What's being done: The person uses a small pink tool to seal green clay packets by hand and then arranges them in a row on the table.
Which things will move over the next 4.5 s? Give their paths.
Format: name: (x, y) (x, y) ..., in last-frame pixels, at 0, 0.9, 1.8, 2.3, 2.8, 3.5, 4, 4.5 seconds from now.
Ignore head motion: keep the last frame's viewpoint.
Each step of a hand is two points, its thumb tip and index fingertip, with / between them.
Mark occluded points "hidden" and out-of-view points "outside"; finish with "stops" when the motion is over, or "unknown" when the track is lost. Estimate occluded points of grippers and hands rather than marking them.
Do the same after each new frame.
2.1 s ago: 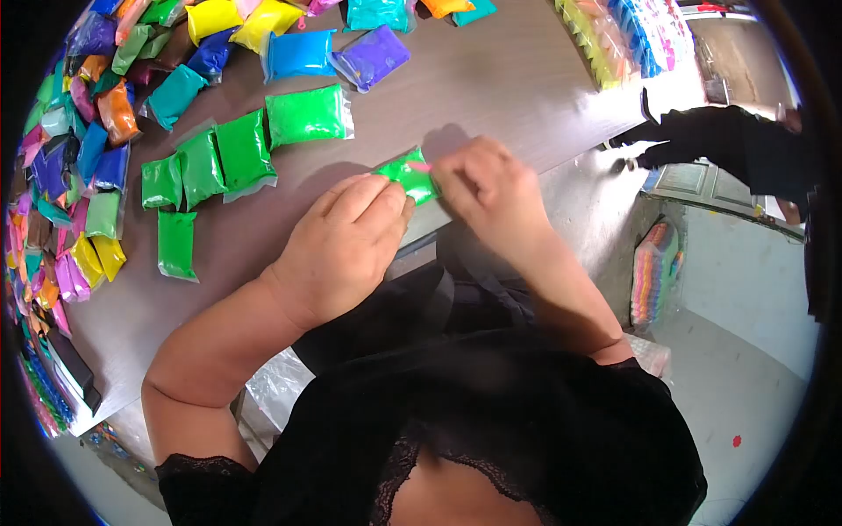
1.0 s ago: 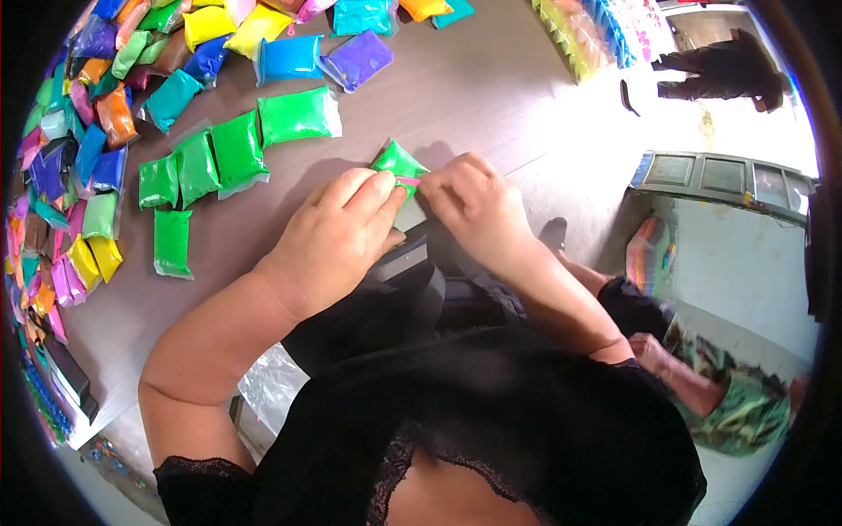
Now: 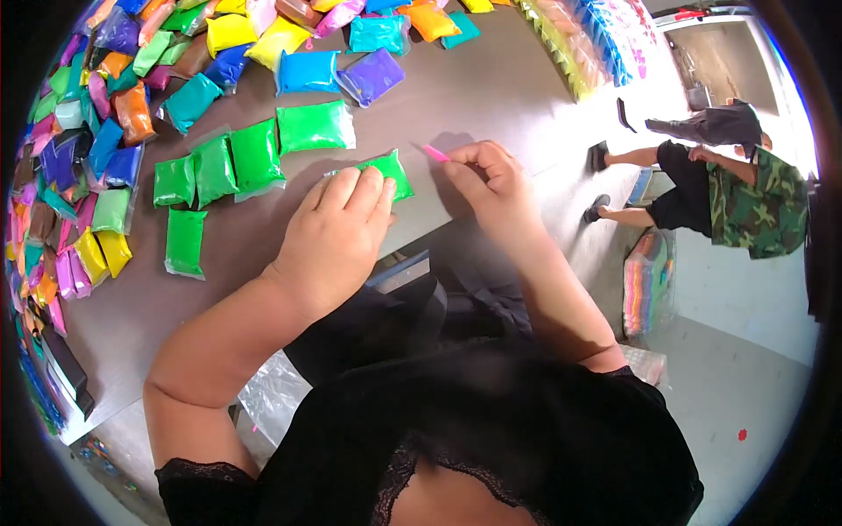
small pink tool: (434, 154) (406, 155) (396, 153) (412, 169) (439, 170) (453, 145) (453, 132) (450, 143)
green clay packet: (382, 178) (391, 177) (392, 183) (405, 184) (395, 182) (391, 159) (393, 221) (370, 212)
left hand: (378, 218)/(391, 183) (379, 224)/(392, 194) (386, 243)/(399, 209) (388, 236)/(394, 220) (388, 188)/(403, 151) (349, 156)/(383, 140) (409, 232)/(407, 170) (265, 193)/(241, 134)
right hand: (446, 169)/(451, 168) (425, 167)/(430, 161) (412, 161)/(415, 159) (415, 182)/(430, 172) (423, 179)/(434, 175) (422, 169)/(420, 177) (437, 138)/(442, 143) (430, 146)/(435, 146)

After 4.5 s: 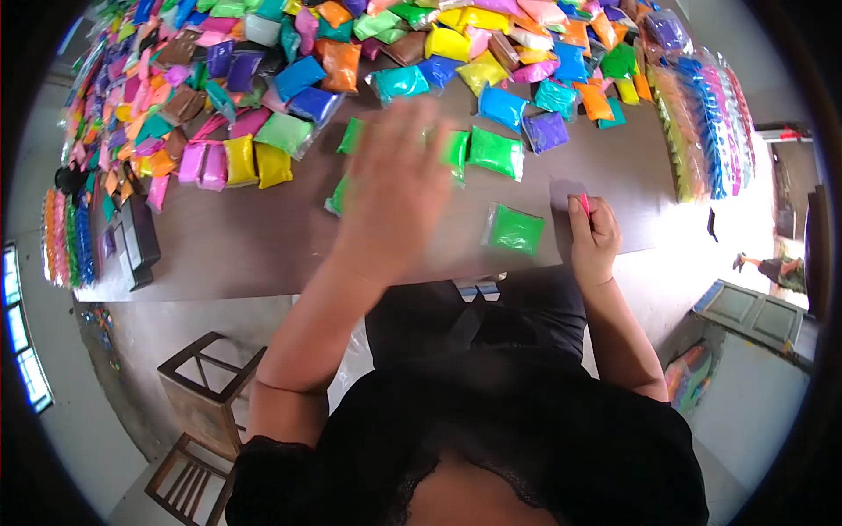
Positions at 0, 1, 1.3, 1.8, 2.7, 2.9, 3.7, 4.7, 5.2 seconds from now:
small pink tool: (585, 205) (591, 175) (543, 136) (550, 171) (535, 189) (528, 203) (544, 168) (534, 168) (533, 169)
green clay packet: (516, 230) (516, 230) (516, 230) (516, 230) (529, 199) stops
green clay packet: (496, 153) (509, 158) (485, 183) (501, 179) (548, 187) (541, 183) (548, 186) (552, 194) (552, 194)
green clay packet: (454, 153) (455, 157) (456, 158) (482, 175) (482, 175) (482, 175) (511, 201) (555, 232) (555, 232)
green clay packet: (413, 151) (426, 160) (420, 145) (432, 165) (432, 165) (432, 165) (480, 183) (538, 225) (538, 225)
green clay packet: (353, 137) (353, 137) (353, 137) (353, 137) (353, 137) (353, 137) (353, 137) (356, 163) (333, 194)
green clay packet: (338, 197) (338, 197) (338, 197) (338, 197) (338, 197) (338, 197) (338, 197) (329, 216) (325, 227)
purple clay packet: (545, 130) (545, 130) (569, 105) (567, 116) stops
left hand: (458, 188)/(459, 138) (505, 178)/(501, 146) (454, 181)/(459, 165) (511, 227)/(507, 197) (500, 213)/(503, 191) (471, 202)/(478, 182) (473, 225)/(456, 170) (370, 172)/(351, 150) (338, 241)/(309, 215)
right hand: (571, 202)/(574, 204) (587, 182)/(586, 170) (545, 141)/(545, 134) (547, 197)/(544, 182) (541, 201)/(534, 172) (541, 204)/(530, 183) (542, 181)/(536, 153) (540, 183)/(532, 164) (539, 184)/(531, 166)

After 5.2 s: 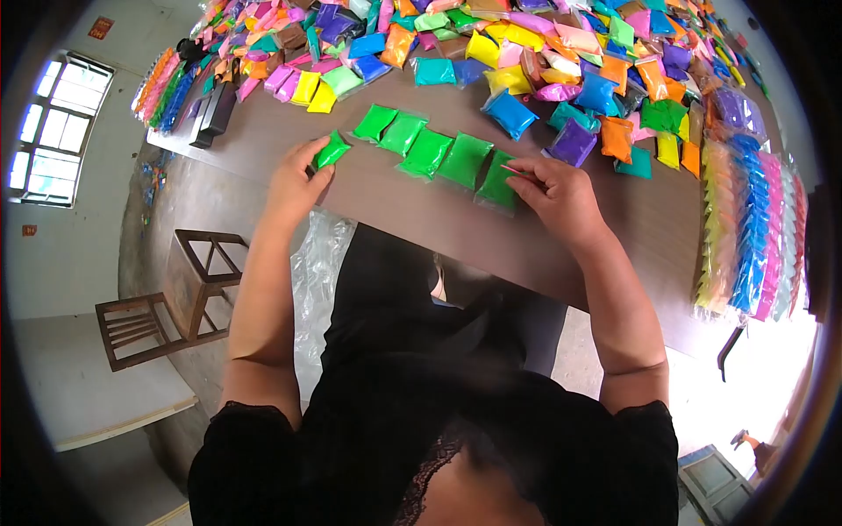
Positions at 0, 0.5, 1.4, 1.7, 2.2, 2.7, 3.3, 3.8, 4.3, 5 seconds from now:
small pink tool: (513, 170) (517, 169) (520, 163) (541, 151) (534, 155) (522, 147) (541, 140) (556, 129) (563, 237) (542, 244)
green clay packet: (330, 151) (330, 145) (330, 133) stops
green clay packet: hidden hidden hidden hidden hidden (469, 19) (465, 20) (501, 149) (528, 243) (530, 245)
left hand: (334, 166)/(326, 139) (377, 120)/(370, 96) (456, 183)/(450, 126) (509, 214)/(520, 162) (484, 205)/(491, 149) (472, 31)/(466, 13) (460, 17)/(462, 6) (504, 151)/(500, 125) (519, 226)/(529, 211) (514, 282)/(535, 259)
right hand: (513, 185)/(513, 167) (514, 183)/(515, 167) (518, 179)/(517, 163) (533, 162)/(532, 147) (527, 165)/(528, 153) (526, 159)/(526, 156) (539, 151)/(537, 144) (544, 144)/(541, 142) (552, 246)/(559, 254) (556, 256)/(560, 251)

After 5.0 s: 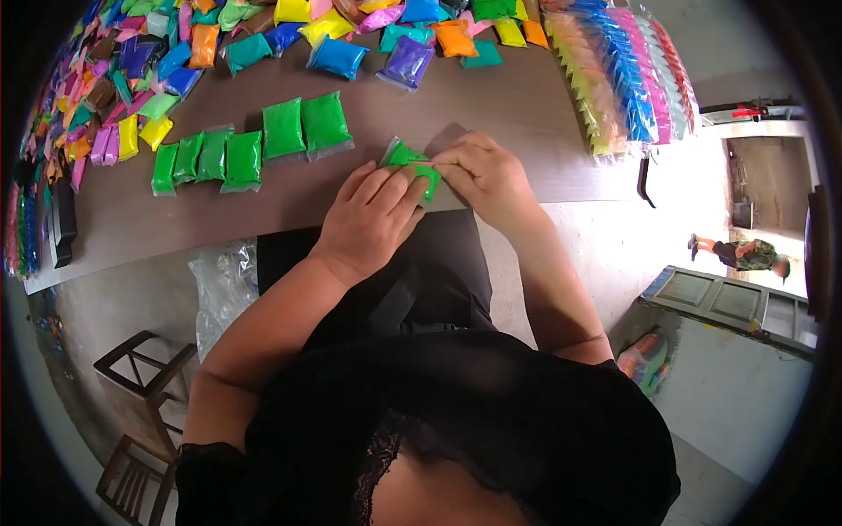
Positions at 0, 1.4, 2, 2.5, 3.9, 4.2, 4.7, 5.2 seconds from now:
small pink tool: (424, 163) (475, 128) (468, 130) (446, 128) (435, 137) (430, 157) (436, 153) (455, 127)
green clay packet: (412, 170) (427, 163) (415, 157) stops
left hand: (414, 213)/(424, 181) (415, 205)/(420, 177) (400, 223)/(411, 194) (396, 216)/(411, 190) stops
right hand: (443, 168)/(444, 161) (484, 143)/(487, 134) (478, 145)/(481, 140) (450, 145)/(453, 143) (451, 147)/(457, 146) (451, 164)/(452, 162) (446, 161)/(449, 157) (462, 145)/(461, 141)

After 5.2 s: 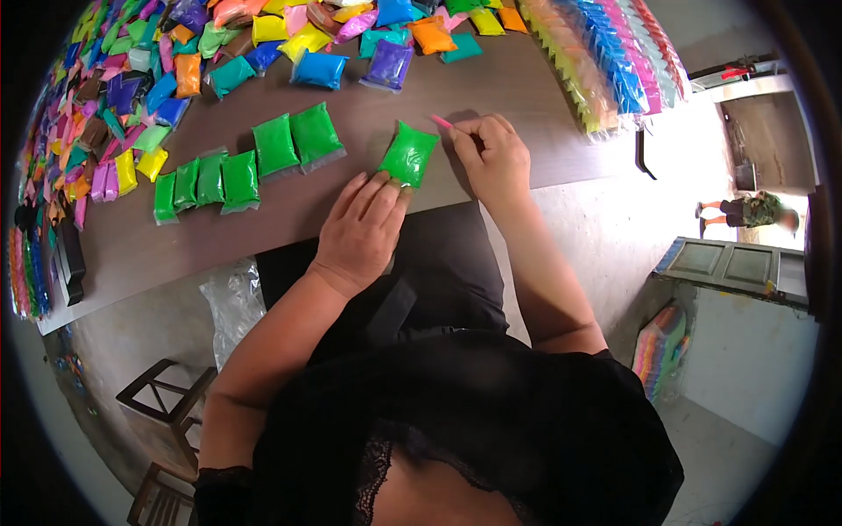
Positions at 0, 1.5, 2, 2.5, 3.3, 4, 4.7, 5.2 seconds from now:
small pink tool: (442, 122) (463, 115) (461, 118) (430, 122) (394, 150) (410, 134) (412, 138) (406, 154)
left hand: (394, 214)/(407, 188) (404, 160)/(396, 128) (409, 193)/(415, 157) (403, 206)/(397, 167) (400, 218)/(404, 183) (394, 214)/(404, 182) stops
right hand: (451, 140)/(450, 136) (477, 128)/(479, 124) (475, 128)/(474, 125) (445, 133)/(448, 130) (413, 157)/(415, 152) (419, 156)/(420, 153) (422, 158)/(426, 155) (422, 167)/(423, 164)

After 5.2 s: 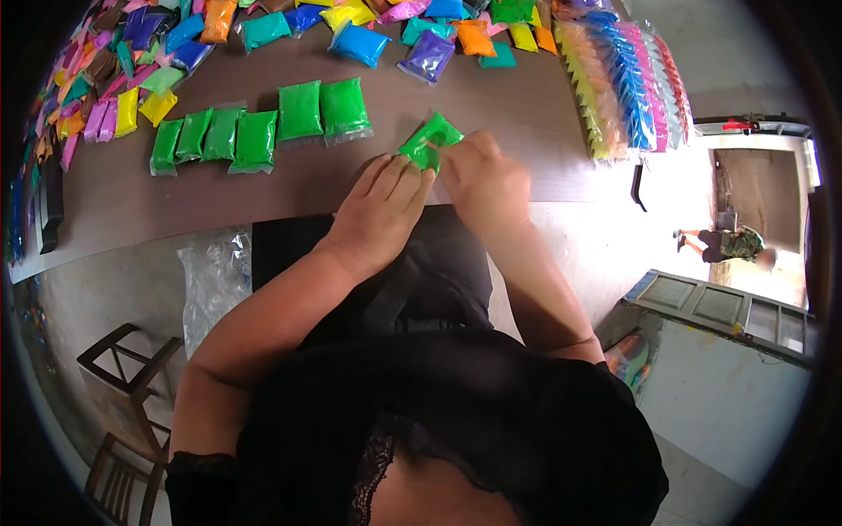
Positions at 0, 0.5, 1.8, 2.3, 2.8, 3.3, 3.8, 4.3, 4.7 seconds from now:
small pink tool: (433, 146) (431, 149) (439, 146) (456, 125) (470, 107) (485, 109) (482, 108) (462, 121) (454, 129)
green clay packet: (430, 142) (431, 142) (432, 144) (435, 141) (433, 146) (438, 190) (442, 150) stops
left hand: (410, 200)/(427, 174) (410, 200)/(430, 173) (408, 203)/(427, 176) (411, 210)/(430, 175) (412, 211)/(426, 175) (426, 214)/(451, 174) (431, 157)/(447, 130) (428, 176)/(448, 153) (433, 176)/(444, 158)
right hand: (446, 162)/(448, 159) (447, 163)/(449, 162) (450, 159)/(454, 158) (448, 172)/(447, 167) (477, 128)/(480, 127) (494, 127)/(497, 123) (491, 124)/(495, 121) (472, 134)/(474, 133) (470, 136)/(472, 134)

